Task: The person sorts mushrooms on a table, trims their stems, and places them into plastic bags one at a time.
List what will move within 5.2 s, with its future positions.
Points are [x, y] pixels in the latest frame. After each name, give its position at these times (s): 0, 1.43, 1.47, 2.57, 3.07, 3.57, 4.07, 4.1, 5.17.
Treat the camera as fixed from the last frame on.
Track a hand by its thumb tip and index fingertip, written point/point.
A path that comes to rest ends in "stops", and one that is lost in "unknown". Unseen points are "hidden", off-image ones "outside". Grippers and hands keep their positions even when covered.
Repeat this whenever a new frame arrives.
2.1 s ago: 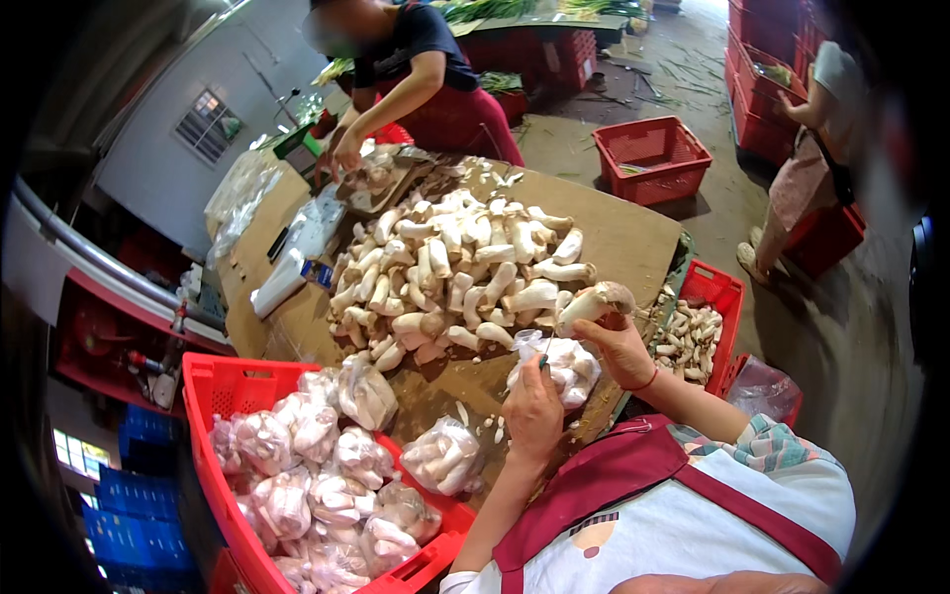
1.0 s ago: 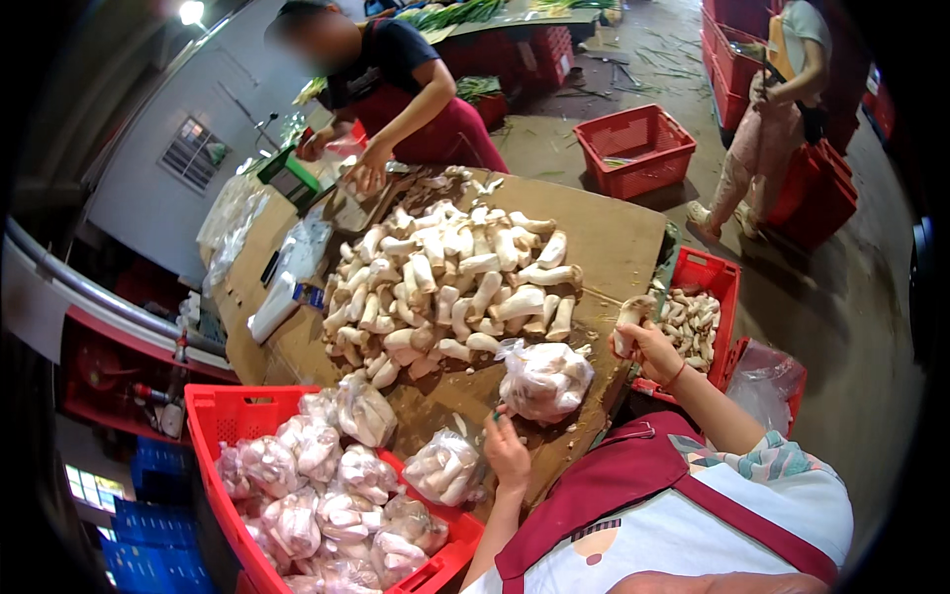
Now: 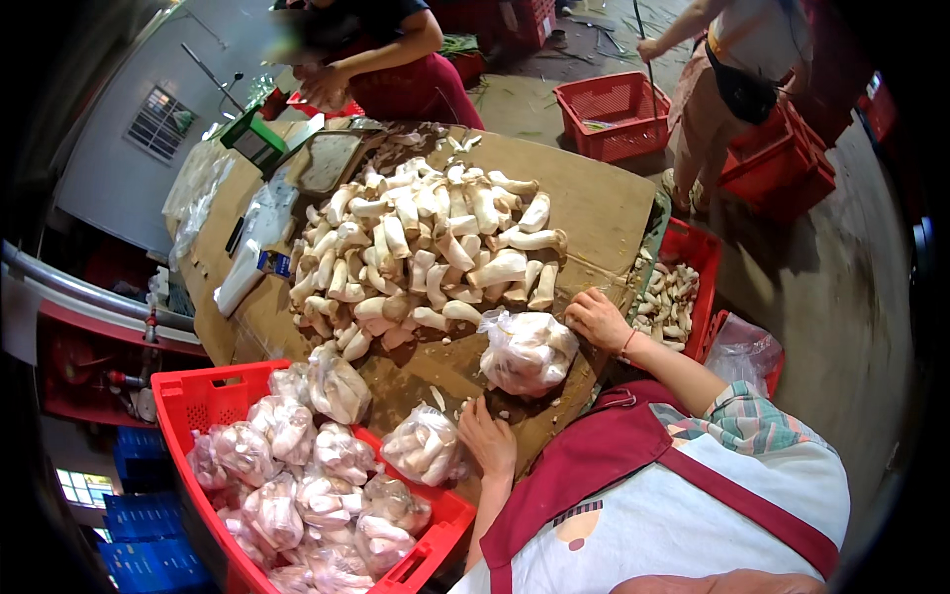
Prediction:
clear plastic mushroom bag: [527, 352] [530, 357] [531, 356] [492, 378] [497, 375] [505, 370] [499, 364] [497, 364] [452, 362]
left hand: [494, 421]/[480, 399] [511, 383]/[493, 351] [506, 378]/[488, 348] [505, 405]/[503, 402] [471, 413]/[465, 401] [501, 423]/[480, 416] [492, 404]/[486, 407] [492, 403]/[486, 406] [364, 355]/[378, 363]
right hand: [573, 324]/[571, 315] [518, 375]/[523, 367] [521, 375]/[526, 367] [536, 399]/[524, 355] [535, 372]/[530, 349] [552, 373]/[559, 362] [554, 355]/[562, 360] [554, 356]/[562, 361] [472, 291]/[477, 267]

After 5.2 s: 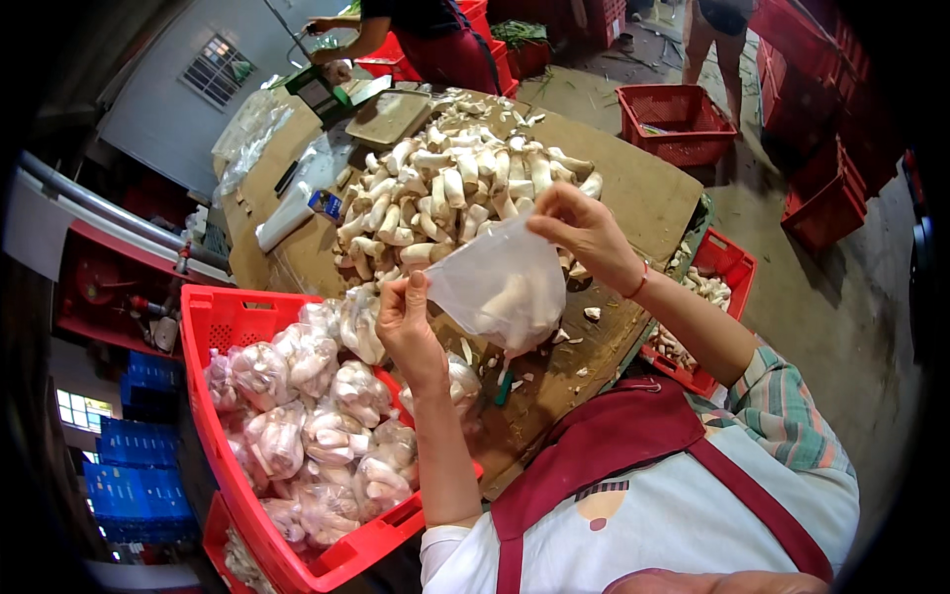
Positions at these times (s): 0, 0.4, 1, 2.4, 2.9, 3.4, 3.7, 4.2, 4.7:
clear plastic mushroom bag: [502, 287] [499, 270] [587, 160] hidden hidden hidden hidden hidden hidden
small white mushroom: hidden hidden hidden [578, 288] [616, 293] hidden hidden hidden hidden
plump king oyster mushroom: hidden hidden hidden hidden hidden [567, 297] [577, 293] [623, 315] [709, 282]
left hand: [414, 275]/[425, 287] [486, 331]/[468, 332] [540, 343]/[508, 325] [480, 317]/[474, 307] [499, 334]/[502, 333] [503, 353]/[505, 351] [503, 360]/[506, 358] [594, 336]/[588, 314] [522, 346]/[521, 326]
right hand: [528, 231]/[535, 213] [511, 209]/[511, 222] [681, 140]/[663, 142] [580, 307]/[587, 289] [618, 293]/[611, 297] [580, 302]/[572, 291] [590, 302]/[584, 288] [638, 326]/[604, 319] [701, 278]/[716, 266]

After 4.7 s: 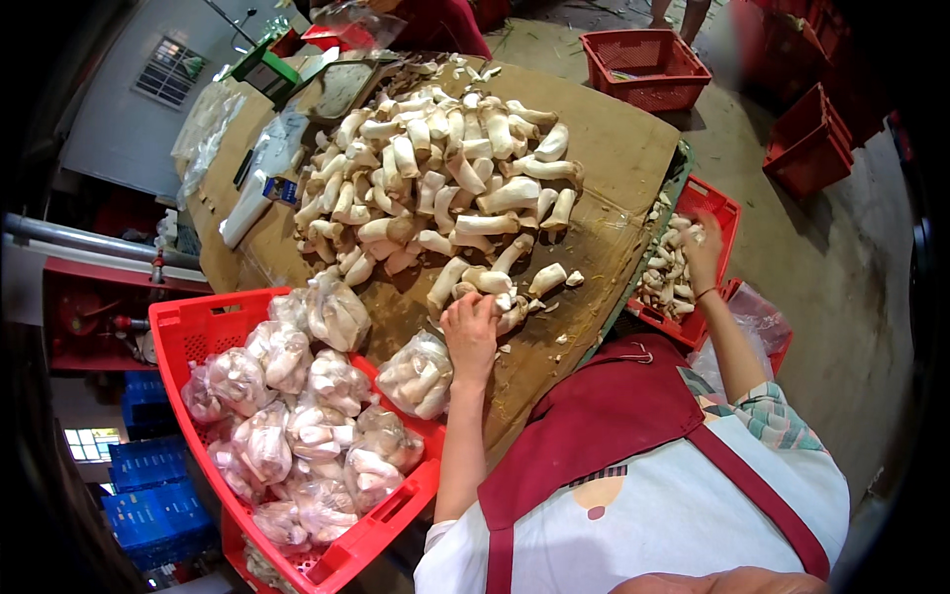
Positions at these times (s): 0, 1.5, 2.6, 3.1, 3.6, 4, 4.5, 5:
short king oyster mushroom: hidden [508, 316] [709, 235] hidden hidden hidden hidden hidden
brown-capped king oyster mushroom: hidden [473, 289] [472, 288] [441, 318] [450, 334] [510, 317] [685, 245] hidden
thin white mushroom: hidden hidden hidden [512, 302] [511, 309] [537, 294] [696, 251] hidden
left hand: [495, 318]/[491, 297] [507, 330]/[497, 316] [475, 300]/[458, 287] [427, 312]/[432, 309] [432, 327]/[444, 321] [503, 306]/[507, 306] [512, 317]/[501, 292] [468, 291]/[445, 286]
right hand: [683, 231]/[698, 217] [703, 233]/[682, 236] [713, 224]/[706, 223] [512, 308]/[505, 292] [512, 311]/[510, 300] [542, 279]/[522, 290] [698, 230]/[678, 228] [605, 266]/[605, 244]

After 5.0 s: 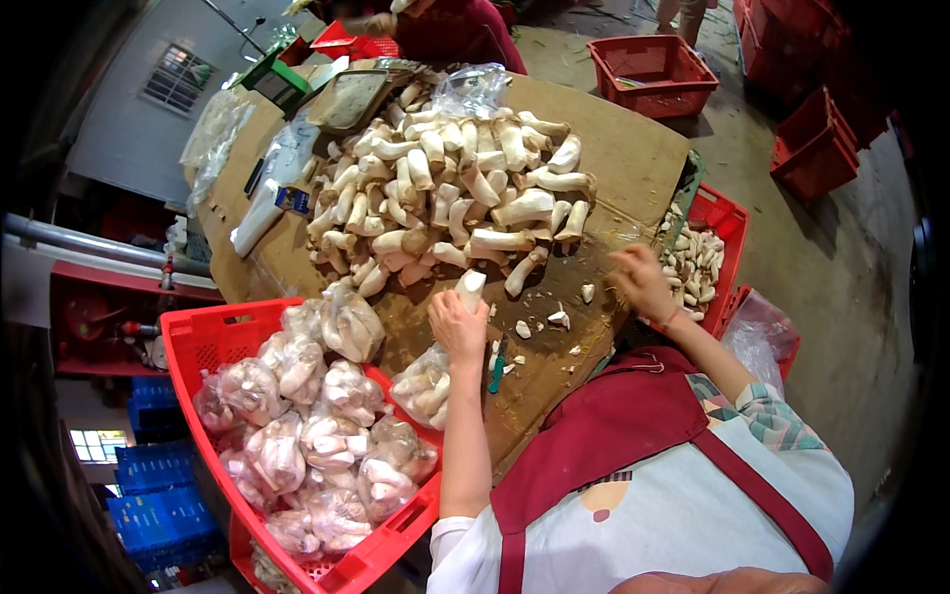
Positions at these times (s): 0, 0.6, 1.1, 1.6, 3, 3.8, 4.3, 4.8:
long king oyster mushroom: [469, 291] [466, 288] [464, 288] [417, 278] hidden hidden hidden hidden
curved slender mushroom: [524, 270] [513, 275] [507, 261] [445, 273] hidden hidden hidden hidden
brown mushroom cap piece: hidden hidden hidden [524, 257] [524, 257] [524, 257] [515, 277] [540, 301]
left hand: [482, 303]/[459, 299] [462, 307]/[454, 296] [464, 306]/[455, 297] [448, 285]/[443, 277] [518, 314]/[513, 292] [379, 284]/[369, 275] [400, 375]/[396, 367] [469, 391]/[420, 363]
right hand: [617, 277]/[616, 256] [522, 287]/[517, 278] [506, 257]/[506, 266] [490, 195]/[484, 207] [517, 90]/[508, 93] [697, 171]/[711, 160] [522, 302]/[516, 282] [549, 328]/[545, 322]

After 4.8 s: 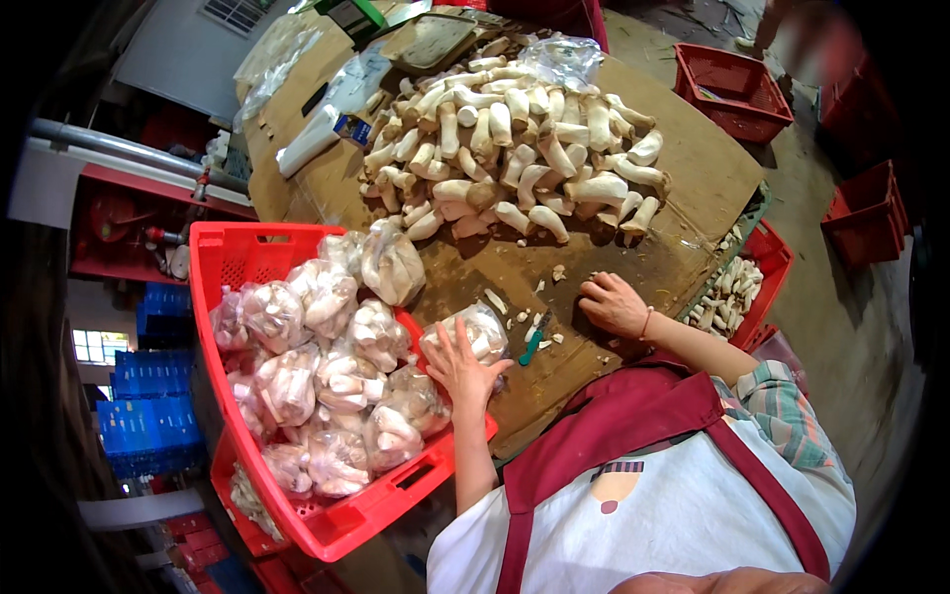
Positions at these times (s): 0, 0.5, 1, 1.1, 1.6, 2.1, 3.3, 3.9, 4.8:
small knife with teal handle: [533, 343] [533, 343] [533, 343] [533, 343] [530, 332] [577, 290] [496, 324] [492, 363] [492, 363]
clear plastic mushroom bag: [471, 339] [462, 338] [617, 271] [625, 257] [616, 255] [604, 282] [614, 287] [615, 287] [575, 301]
left hand: [498, 358]/[456, 319] [466, 343]/[432, 323] [566, 274]/[547, 251] [549, 279]/[532, 260] [527, 346]/[517, 344] [566, 304]/[574, 300] [499, 333]/[492, 334] [597, 283]/[591, 276] [567, 376]/[556, 381]
right hand: [591, 313]/[589, 307] [747, 271]/[753, 256] [614, 332]/[628, 268] [624, 305]/[638, 257] [628, 282]/[638, 274] [622, 264]/[615, 266] [631, 273]/[622, 272] [636, 267]/[630, 251] [627, 344]/[633, 332]

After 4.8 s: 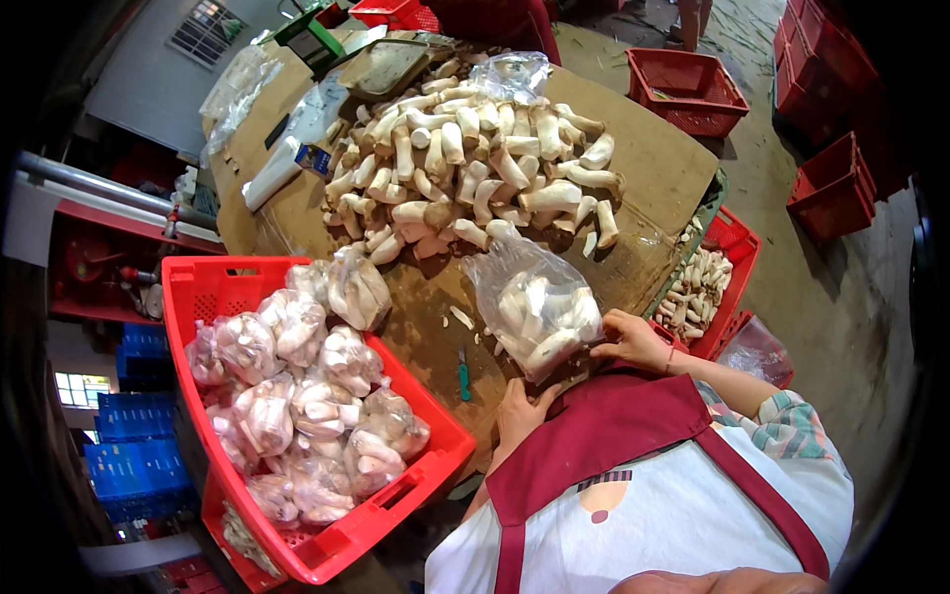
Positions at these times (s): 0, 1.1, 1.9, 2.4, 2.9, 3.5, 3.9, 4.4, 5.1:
clear plastic mushroom bag: [537, 307] [498, 299] [490, 302] [541, 199] [793, 202] [738, 398] [746, 380] [746, 380] hidden
short white mushroom: hidden hidden hidden [591, 302] [591, 302] [619, 257] [630, 266] [725, 264] hidden
small slender mushroom: hidden hidden hidden hidden hidden hidden hidden [499, 286] [431, 333]
left hand: [540, 383]/[529, 390] [462, 294]/[464, 308] [431, 281]/[435, 283] [523, 317]/[503, 285] [526, 323]/[516, 290] [563, 280]/[558, 271] [584, 276]/[584, 266] [525, 303]/[512, 288] [421, 328]/[433, 327]
right hand: [596, 345]/[601, 332] [543, 201]/[546, 219] [490, 217]/[493, 193] [564, 98]/[560, 96] [818, 267]/[814, 265] [775, 441]/[772, 440] [682, 304]/[671, 296] [735, 259]/[720, 260] [519, 315]/[517, 300]

